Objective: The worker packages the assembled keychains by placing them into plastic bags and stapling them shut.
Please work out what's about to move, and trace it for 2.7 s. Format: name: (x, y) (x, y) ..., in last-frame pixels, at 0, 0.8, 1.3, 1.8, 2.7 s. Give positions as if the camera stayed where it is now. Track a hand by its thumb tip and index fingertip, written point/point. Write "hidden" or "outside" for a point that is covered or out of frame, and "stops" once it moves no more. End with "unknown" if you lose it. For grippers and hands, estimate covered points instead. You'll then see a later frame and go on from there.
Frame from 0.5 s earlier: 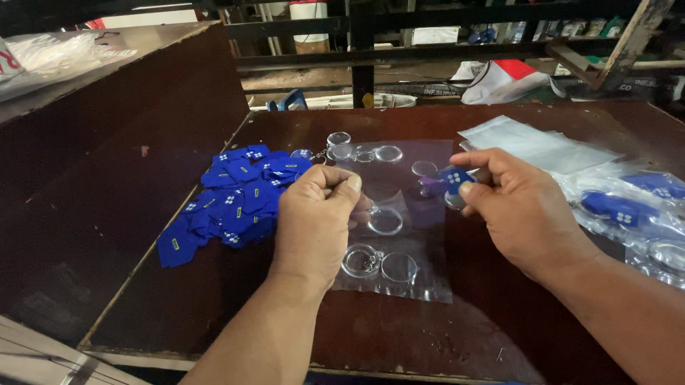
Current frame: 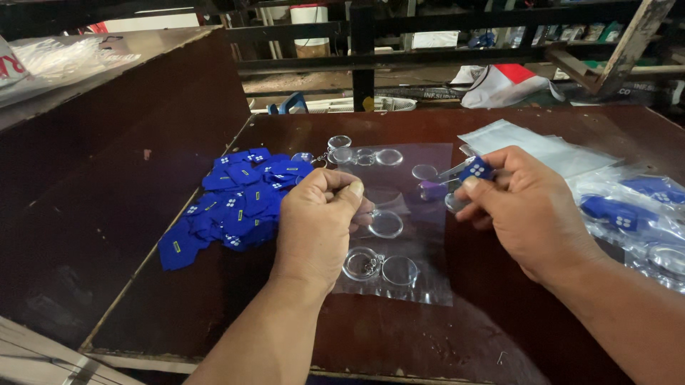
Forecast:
clear plastic bag with keychain: (394, 222) (393, 222) (400, 213) (410, 214) (410, 219)
small blue fabric tag with white logo: (476, 170) (488, 173) (449, 211) (462, 202) (448, 199)
right hand: (468, 183)/(468, 179) (478, 183)/(461, 165) (440, 224)/(426, 233) (449, 213)/(437, 225) (460, 208)/(454, 191)

